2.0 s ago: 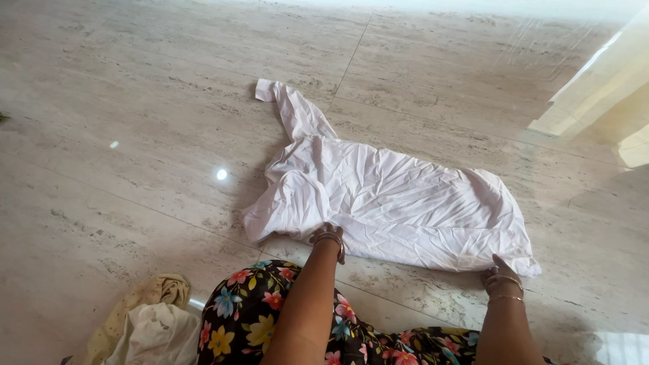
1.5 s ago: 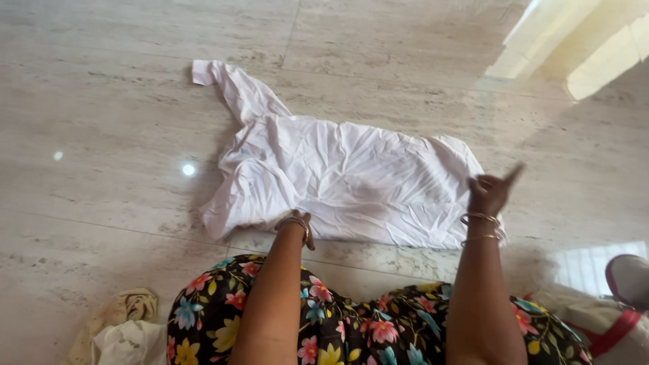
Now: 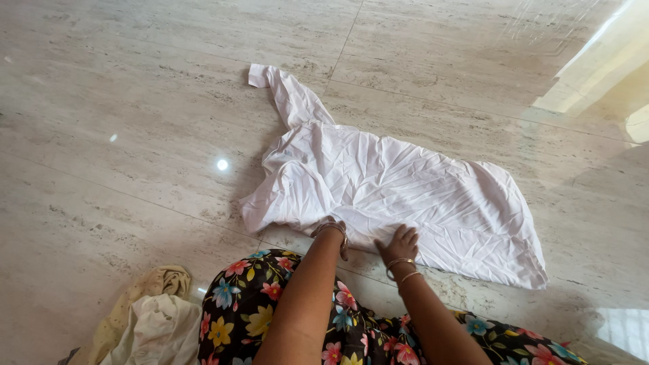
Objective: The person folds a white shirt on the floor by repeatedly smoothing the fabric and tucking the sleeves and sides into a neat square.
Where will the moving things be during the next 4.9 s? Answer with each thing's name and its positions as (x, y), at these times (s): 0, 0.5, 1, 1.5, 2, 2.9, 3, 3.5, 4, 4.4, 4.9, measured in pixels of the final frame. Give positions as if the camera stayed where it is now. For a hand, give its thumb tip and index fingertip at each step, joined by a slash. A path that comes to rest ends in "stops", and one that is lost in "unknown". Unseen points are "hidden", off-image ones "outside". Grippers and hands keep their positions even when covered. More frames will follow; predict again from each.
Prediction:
left hand: (345, 255)/(338, 232) (348, 255)/(340, 237) (282, 195)/(258, 180) (262, 202)/(254, 207) (319, 160)/(318, 168) (309, 245)/(303, 234) (308, 244)/(304, 234) (323, 217)/(323, 200) (334, 215)/(337, 194) (322, 205)/(324, 204) (318, 213)/(309, 205)
right hand: (376, 241)/(406, 223) (451, 233)/(493, 239) (434, 241)/(468, 241) (396, 248)/(416, 226) (342, 254)/(351, 228) (517, 232)/(513, 225) (515, 232)/(520, 237) (433, 278)/(447, 252) (487, 246)/(484, 245) (511, 239)/(509, 236) (482, 253)/(506, 248)

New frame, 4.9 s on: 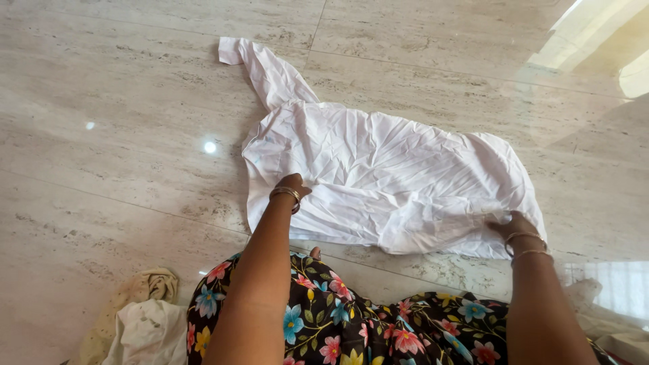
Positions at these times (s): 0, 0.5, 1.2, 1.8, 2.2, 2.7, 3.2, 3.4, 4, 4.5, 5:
white long-sleeved shirt: (385, 182) (377, 182) (375, 181) (376, 180) (385, 195) (385, 202) (386, 213) (383, 213) (374, 218) stops
left hand: (310, 191)/(300, 184) (318, 185)/(320, 185) (302, 158)/(298, 154) (338, 229)/(326, 204) (346, 239)/(336, 227) (334, 208)/(324, 189) (361, 204)/(349, 186) (342, 202)/(323, 176) (347, 196)/(332, 174) (339, 207)/(321, 181) (342, 206)/(318, 180)
right hand: (484, 221)/(509, 213) (494, 194)/(492, 196) (507, 219)/(519, 211) (425, 244)/(436, 203) (441, 250)/(453, 226) (440, 225)/(448, 214) (437, 203)/(443, 197) (476, 201)/(487, 197) (500, 184)/(503, 181) (533, 211)/(535, 208) (538, 164)/(541, 165)

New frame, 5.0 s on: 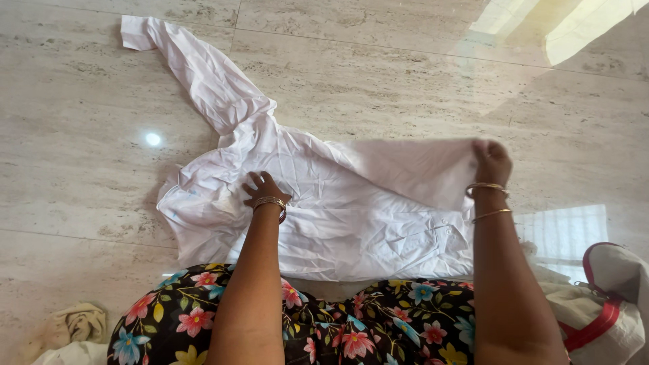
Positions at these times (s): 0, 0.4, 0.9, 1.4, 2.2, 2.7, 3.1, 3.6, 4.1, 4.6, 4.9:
white long-sleeved shirt: (327, 208) (333, 204) (327, 203) (335, 198) (347, 217) (342, 219) (344, 219) (339, 216) (341, 220) (337, 216) (336, 217)
left hand: (289, 198)/(261, 172) (291, 167)/(281, 156) (331, 156)/(323, 144) (205, 111)/(206, 114) (213, 194)/(222, 189) (216, 204)/(220, 204) (218, 211)/(221, 208) (446, 223)/(441, 175) (470, 175)/(473, 165) stops
right hand: (476, 142)/(478, 143) (492, 144)/(491, 147) (522, 134)/(518, 135) (538, 148)/(533, 145) (525, 185)/(523, 186) (514, 174)/(514, 169) (544, 165)/(542, 169) (495, 172)/(503, 168) (479, 204)/(485, 183) (480, 187)/(477, 180) (464, 195)/(467, 188)

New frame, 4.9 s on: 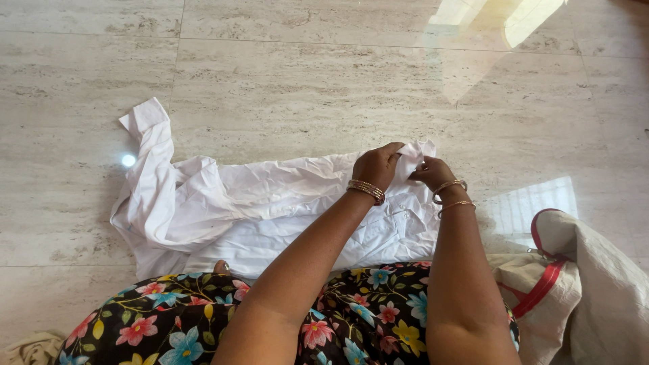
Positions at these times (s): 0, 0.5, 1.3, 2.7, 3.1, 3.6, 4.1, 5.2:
white long-sleeved shirt: (289, 211) (289, 208) (307, 208) (301, 211) (284, 220) (301, 215) (271, 221) (281, 217)
left hand: (399, 154)/(402, 145) (417, 179)/(418, 176) (204, 227)/(212, 198) (141, 148)/(139, 153) (221, 204)/(232, 202) (212, 192)/(219, 184) (202, 212)/(222, 203) (208, 225)/(211, 189)
right hand: (411, 175)/(414, 168) (451, 157)/(461, 148) (428, 180)/(441, 190) (306, 187)/(310, 180) (299, 174)/(274, 178) (273, 223)/(289, 200) (359, 180)/(351, 152) (462, 178)/(464, 163)

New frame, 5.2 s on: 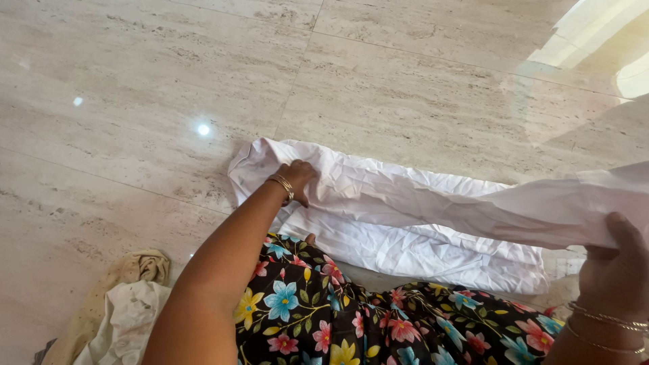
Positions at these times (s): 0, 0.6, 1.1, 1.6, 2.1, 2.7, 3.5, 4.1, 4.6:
left hand: (305, 208)/(314, 176) (304, 208)/(303, 191) (357, 194)/(355, 171) (406, 199)/(404, 194) (387, 196)/(393, 174) (305, 163)/(304, 159) (337, 191)/(342, 187) (355, 179)/(347, 164) (327, 169)/(309, 148)
right hand: (615, 218)/(620, 202) (586, 221)/(616, 215) (589, 206)/(584, 191) (593, 214)/(608, 190) outside (569, 237)/(558, 235) (533, 195)/(532, 192) (424, 196)/(443, 180) (422, 207)/(454, 183)

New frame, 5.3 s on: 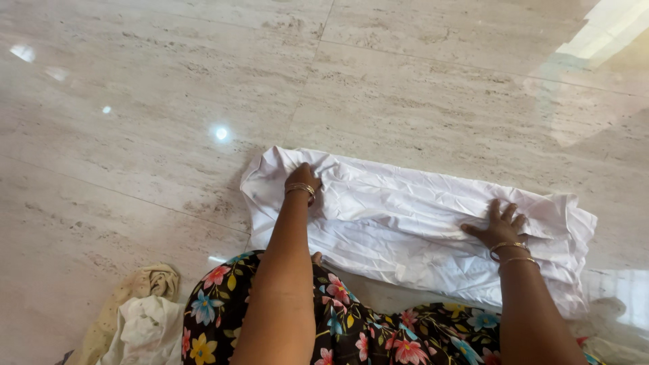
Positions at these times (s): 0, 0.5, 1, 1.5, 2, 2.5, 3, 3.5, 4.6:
left hand: (319, 180)/(309, 174) (295, 169)/(288, 169) (368, 194)/(353, 180) (348, 186)/(318, 167) (342, 176)/(315, 169) (356, 202)/(330, 184) (343, 181)/(317, 163) (326, 170)/(310, 165) (287, 201)/(277, 198)
right hand: (461, 227)/(495, 199) (459, 225)/(494, 198) (460, 221)/(496, 194) (452, 216)/(484, 189) (441, 207)/(470, 184) (450, 212)/(479, 199) (458, 212)/(486, 200) (458, 210)/(486, 198) (425, 213)/(438, 195)

